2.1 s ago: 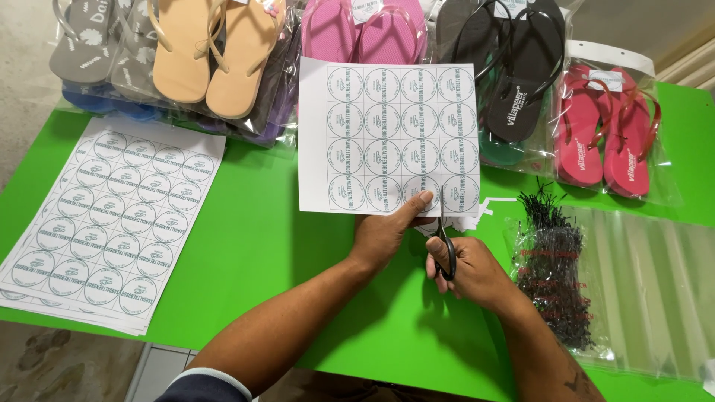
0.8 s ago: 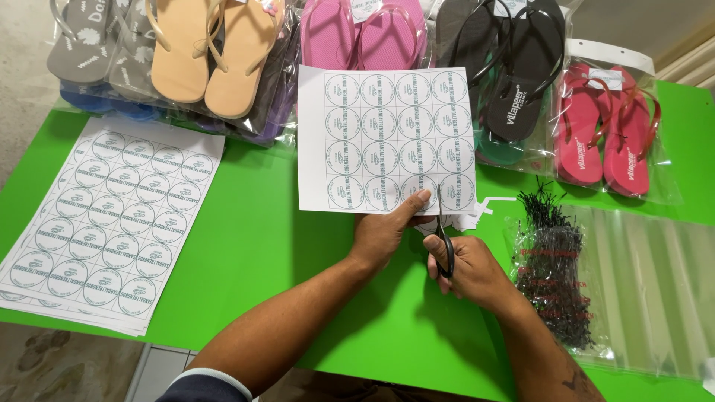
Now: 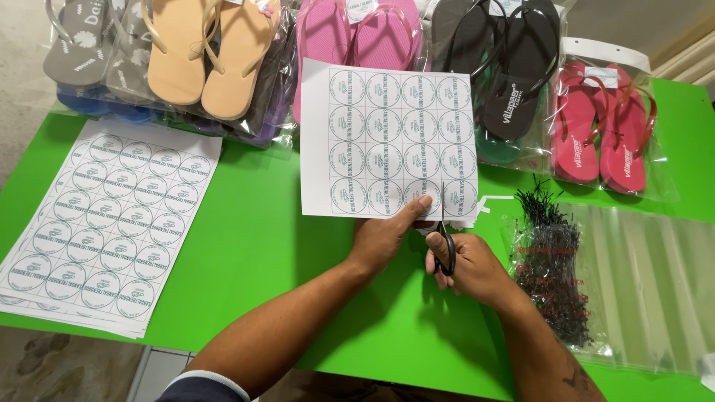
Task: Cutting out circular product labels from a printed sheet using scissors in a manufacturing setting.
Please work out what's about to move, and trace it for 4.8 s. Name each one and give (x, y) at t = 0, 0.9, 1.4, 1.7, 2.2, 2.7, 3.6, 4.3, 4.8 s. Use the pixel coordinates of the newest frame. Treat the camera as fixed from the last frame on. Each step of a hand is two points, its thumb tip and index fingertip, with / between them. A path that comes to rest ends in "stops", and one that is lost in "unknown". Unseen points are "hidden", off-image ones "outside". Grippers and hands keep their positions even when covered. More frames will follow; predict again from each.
left hand: (437, 203)/(419, 197) (438, 202)/(425, 214) (432, 207)/(420, 211) (432, 207)/(421, 209) (429, 211)/(418, 210) (435, 208)/(425, 215) (439, 213)/(431, 220) (441, 211)/(431, 219) (434, 222)/(424, 227)

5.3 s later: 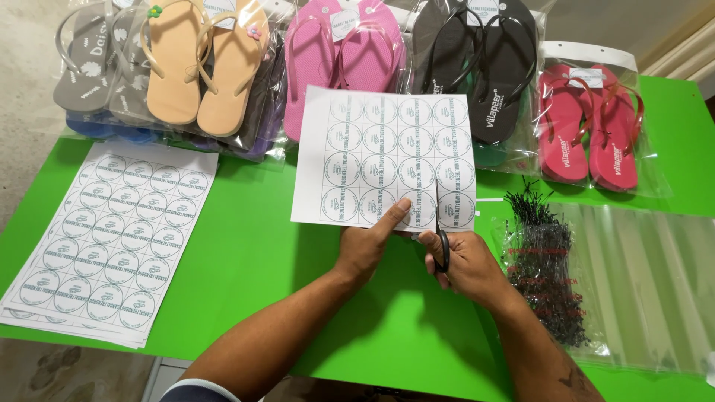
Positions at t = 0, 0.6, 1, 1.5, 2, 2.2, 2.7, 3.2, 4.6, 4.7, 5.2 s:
printed sheet of round labels: (385, 160) (390, 169) (390, 169) (389, 169) (389, 168) (389, 167) (387, 169) (395, 172) stops
black-handled scissors: (439, 227) (446, 223) (447, 223) (444, 222) (443, 221) (444, 221) (442, 223) (450, 219) (450, 219) (450, 220) (456, 217)
left hand: (412, 205)/(397, 205) (420, 223)/(400, 213) (414, 215)/(412, 216) (416, 209)/(411, 208) (416, 215)/(410, 207) (424, 215)/(412, 207) (424, 221)/(419, 215) (434, 232)/(425, 230) (432, 229)/(425, 229) (431, 228)/(426, 227) (447, 233)/(438, 243)
right hand: (421, 228)/(430, 272) (431, 223)/(432, 268) (431, 223)/(432, 268) (429, 222)/(432, 268) (427, 223)/(434, 270) (426, 224)/(433, 270) (425, 225)/(433, 270) (434, 219)/(436, 266) (432, 222)/(437, 267) (432, 222)/(437, 268) (441, 217)/(442, 264)

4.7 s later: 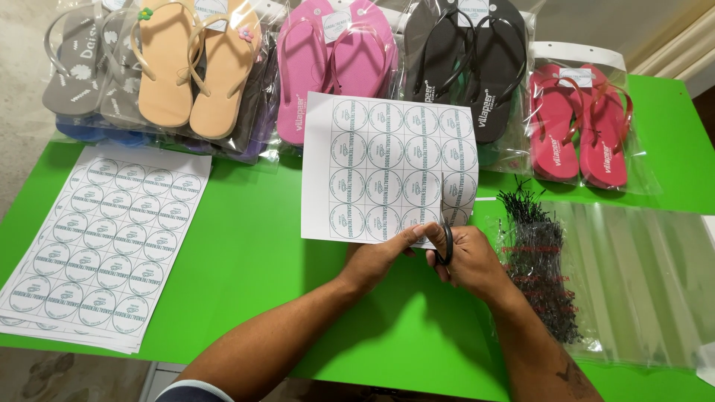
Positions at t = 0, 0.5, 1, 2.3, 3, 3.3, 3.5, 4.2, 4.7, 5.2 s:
printed sheet of round labels: (389, 172) (394, 172) (393, 172) (397, 171) (404, 173) (403, 173) (403, 173) (403, 174) (407, 174) (409, 175)
black-handled scissors: (444, 219) (450, 216) (450, 217) (450, 215) (457, 213) stops
left hand: (425, 227)/(420, 227) (440, 232)/(432, 242) (441, 231)/(430, 235) (435, 231)/(426, 231) (447, 227)/(432, 237) (444, 229)/(433, 237) (443, 227)/(433, 233) (445, 231)/(430, 232) (448, 227)/(435, 231) (451, 230)/(437, 232)
right hand: (426, 222)/(432, 267) (435, 216)/(437, 263) (434, 216)/(437, 263) (434, 218)/(438, 263) (441, 213)/(450, 263) (440, 213)/(451, 262) (441, 213)/(452, 262) (439, 213)/(452, 259) (443, 212)/(454, 261) (445, 211)/(455, 262)

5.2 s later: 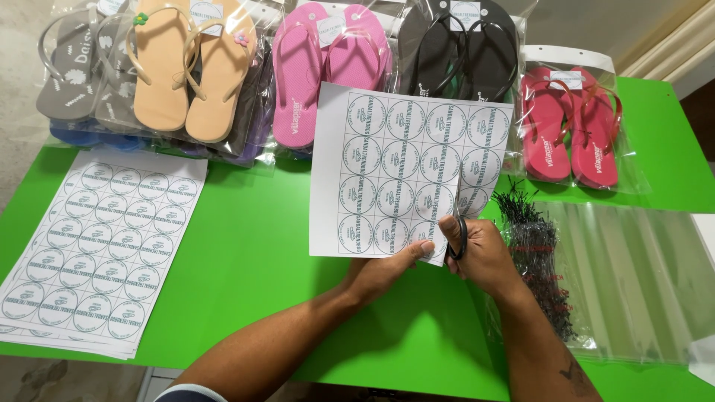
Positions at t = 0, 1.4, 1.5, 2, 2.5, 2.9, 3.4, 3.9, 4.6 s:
printed sheet of round labels: (404, 178) (410, 179) (410, 179) (411, 179) (410, 179) (413, 181) stops
black-handled scissors: (457, 211) (463, 208) (463, 208) (463, 207) (462, 207) (466, 207) stops
left hand: (446, 231)/(432, 234) (444, 235)/(430, 231) (444, 235)/(430, 231) (442, 237)/(429, 227) (441, 239)/(428, 223) (441, 241)/(427, 220) (442, 246)/(430, 220) (441, 248)/(427, 217) (441, 251)/(428, 212)
right hand: (440, 213)/(451, 263) (449, 210)/(456, 259) stops

